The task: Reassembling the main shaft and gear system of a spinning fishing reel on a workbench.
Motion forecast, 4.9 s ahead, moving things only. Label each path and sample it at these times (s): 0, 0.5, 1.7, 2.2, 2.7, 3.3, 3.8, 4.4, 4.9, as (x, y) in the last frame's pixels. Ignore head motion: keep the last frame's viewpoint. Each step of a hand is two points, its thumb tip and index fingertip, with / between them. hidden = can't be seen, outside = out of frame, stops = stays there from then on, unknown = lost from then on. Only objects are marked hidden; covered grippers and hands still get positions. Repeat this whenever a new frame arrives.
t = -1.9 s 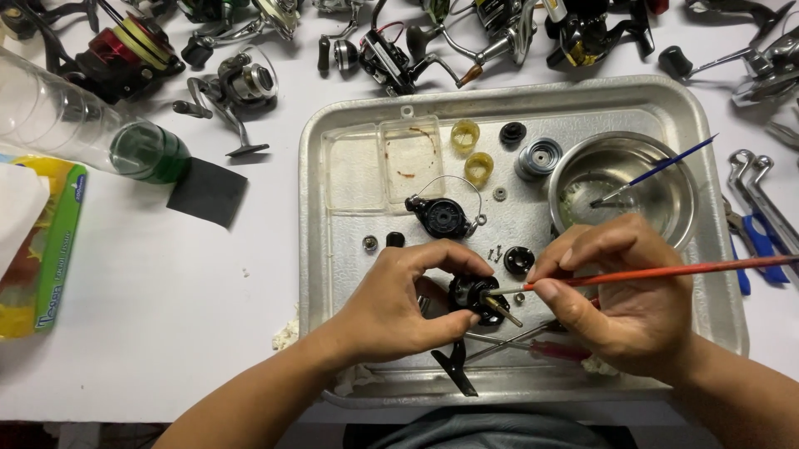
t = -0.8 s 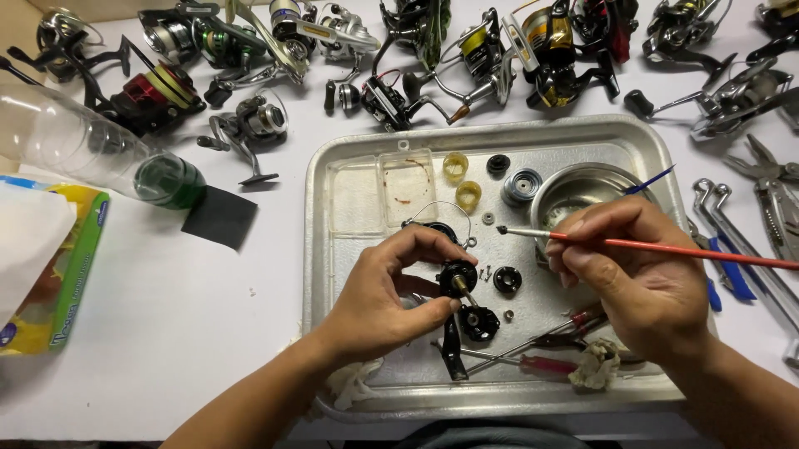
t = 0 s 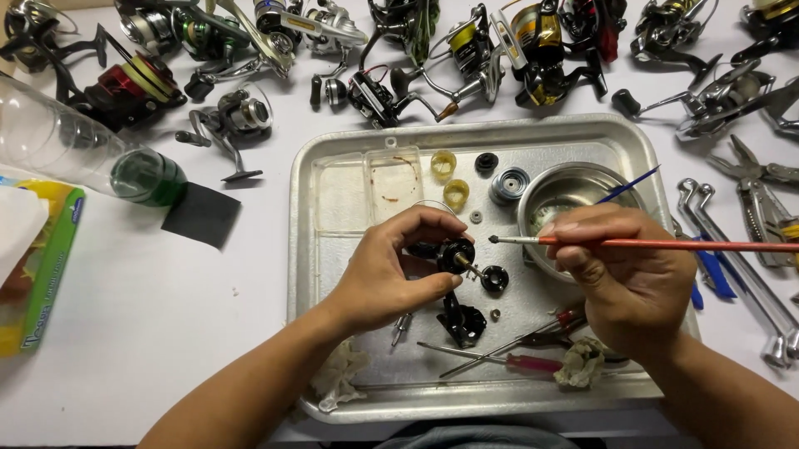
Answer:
red-handled paintbrush: (649, 243) (616, 256) (640, 235) (611, 272) (620, 291) (616, 284) (619, 296) (620, 295) (616, 247)
black reel body with main shaft: (449, 266) (451, 274) (445, 283) (452, 286) (452, 283) (453, 281) (453, 281) (455, 283) (451, 298)
left hand: (458, 282)/(463, 233) (465, 291)/(470, 248) (454, 296)/(460, 257) (452, 301)/(464, 262) (453, 296)/(463, 257) (457, 295)/(463, 254) (460, 297)/(464, 254) (462, 299)/(465, 257) (459, 313)/(474, 274)
right hand: (564, 250)/(567, 237) (522, 268)/(531, 259) (559, 249)/(567, 242) (518, 282)/(528, 273) (518, 288)/(525, 285) (522, 280)/(529, 277) (521, 288)/(529, 285) (523, 286)/(530, 286) (532, 276)/(554, 252)

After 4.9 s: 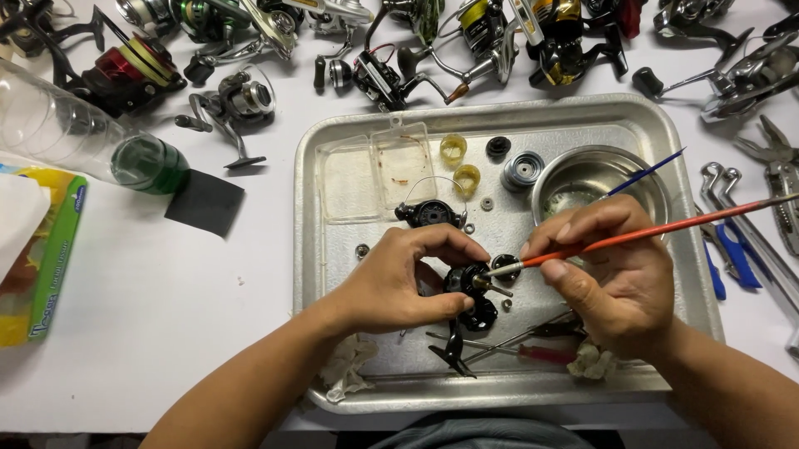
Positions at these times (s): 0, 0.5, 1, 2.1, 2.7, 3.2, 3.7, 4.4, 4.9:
red-handled paintbrush: (642, 234) (640, 247) (646, 266) (657, 269) (635, 216) (610, 217) (608, 222) (600, 205) (571, 215)
right hand: (549, 265)/(573, 240) (543, 272)/(565, 247) (543, 279)/(557, 272) (554, 279)/(564, 276) (553, 254)/(571, 241) (536, 250)/(553, 237) (537, 253)/(560, 241) (550, 235)/(572, 211) (539, 248)/(564, 221)

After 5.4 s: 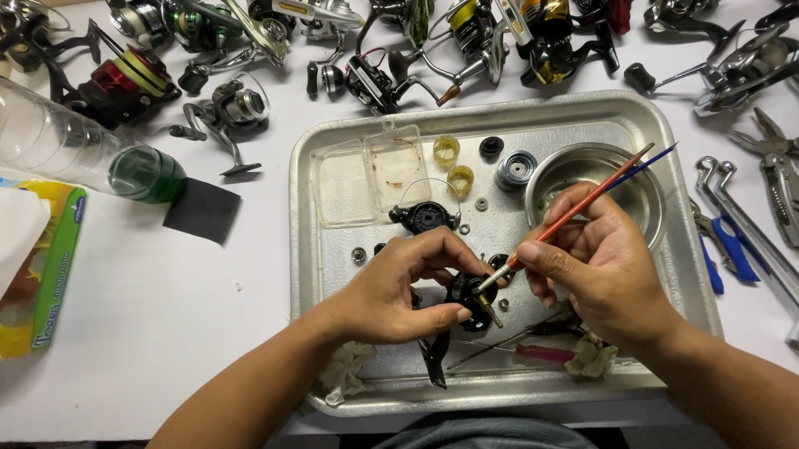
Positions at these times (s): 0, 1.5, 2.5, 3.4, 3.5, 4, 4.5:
red-handled paintbrush: (566, 217) (622, 213) (606, 208) (633, 286) (636, 288) (643, 288) (645, 264)
left hand: (470, 314)/(479, 277) (467, 310)/(473, 275) (470, 312)/(476, 271) (469, 298)/(464, 263) stops
right hand: (524, 250)/(551, 225) (559, 254)/(594, 225) (542, 247)/(570, 223) (523, 293)/(561, 276) (531, 293)/(565, 279) (541, 289)/(569, 285) (545, 279)/(569, 271)

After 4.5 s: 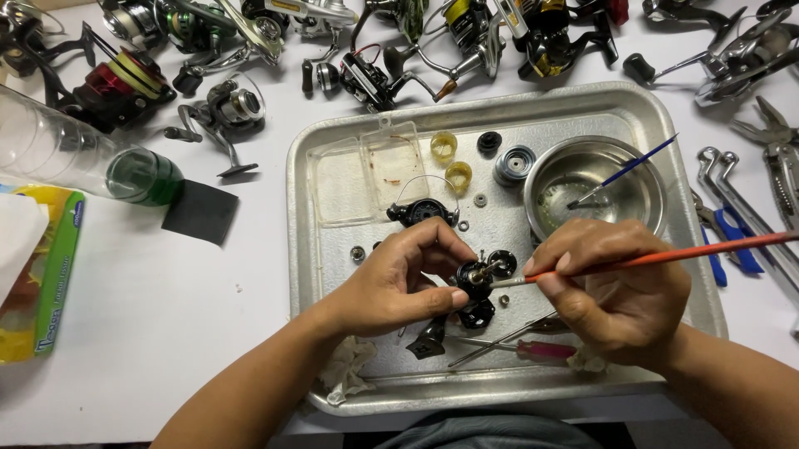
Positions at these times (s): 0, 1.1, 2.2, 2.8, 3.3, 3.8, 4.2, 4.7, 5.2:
red-handled paintbrush: (647, 259) (645, 217) (644, 226) (646, 216) (619, 221) (620, 227) (608, 221) (611, 210) (596, 211)
black reel body with main shaft: (467, 287) (466, 287) (468, 290) (468, 291) (467, 296) (466, 298) (466, 300) stops
left hand: (466, 297)/(466, 264) (460, 296)/(468, 263) (460, 300)/(472, 269) (462, 303)/(472, 270) (467, 307)/(477, 275) (469, 309)/(480, 277) (467, 310)/(482, 278) (470, 313)/(482, 284) (470, 316)/(483, 286)
right hand: (545, 276)/(569, 268) (551, 254)/(575, 240) (547, 262)/(571, 244) (557, 249)/(584, 227) (535, 262)/(559, 243) (537, 268)/(557, 250) (534, 267)/(554, 248) (534, 258)/(553, 242) (532, 261)/(542, 238)

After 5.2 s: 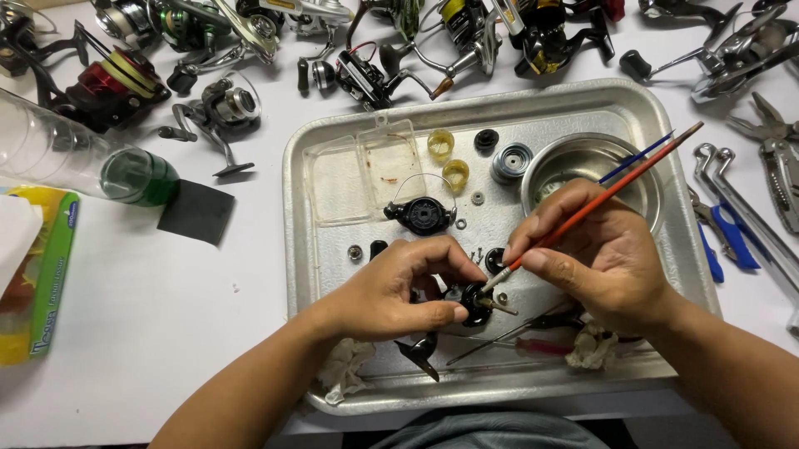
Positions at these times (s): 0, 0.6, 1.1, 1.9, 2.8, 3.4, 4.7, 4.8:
red-handled paintbrush: (592, 206) (597, 203) (576, 206) (584, 205) (610, 201) (630, 215) (676, 223) (666, 233)
black reel body with main shaft: (459, 301) (457, 303) (455, 303) (454, 304) (464, 293) (461, 277) (449, 254) (453, 260)
left hand: (467, 313)/(479, 283) (468, 317)/(480, 286) (466, 316)/(478, 286) (468, 318)/(478, 287) (464, 304)/(479, 274) (454, 280)/(470, 255) (451, 269)/(461, 223) (457, 279)/(462, 232)
right hand: (528, 257)/(538, 234) (542, 255)/(556, 224) (526, 255)/(548, 230) (522, 248)/(551, 231) (537, 238)/(571, 220) (538, 258)/(570, 234) (567, 242)/(611, 225) (555, 253)/(598, 234)

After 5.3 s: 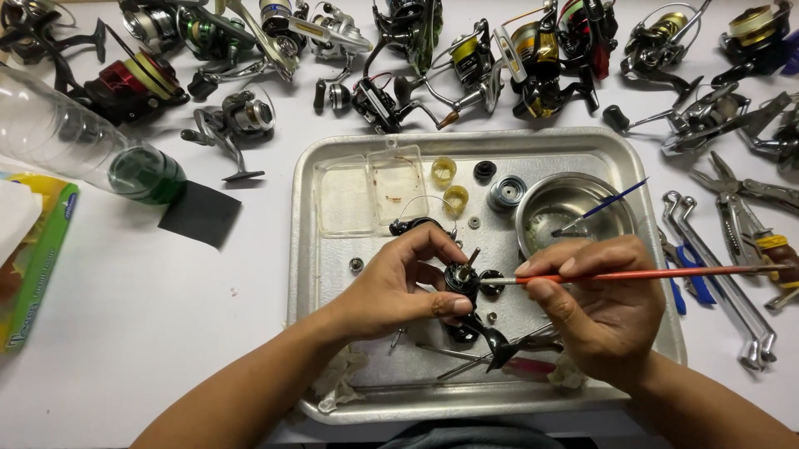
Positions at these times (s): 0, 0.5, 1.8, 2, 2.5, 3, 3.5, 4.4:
red-handled paintbrush: (628, 274) (615, 297) (629, 294) (629, 292) (620, 259) (630, 265) (626, 274) (638, 267)
black reel body with main shaft: (461, 287) (460, 287) (460, 295) (459, 296) (455, 309) (456, 311) (461, 313) (465, 305)
left hand: (466, 308)/(460, 265) (466, 306)/(457, 264) (462, 313)/(477, 268) (463, 314)/(481, 268) (470, 328)/(488, 289) (471, 329)/(487, 292) (468, 330)/(485, 292) (464, 314)/(487, 288)
right hand: (536, 284)/(572, 270) (514, 300)/(552, 290) (542, 291)/(576, 286) (537, 295)/(566, 291) (538, 282)/(570, 262) (537, 285)/(566, 273) (529, 292)/(557, 282) (544, 283)/(572, 276)

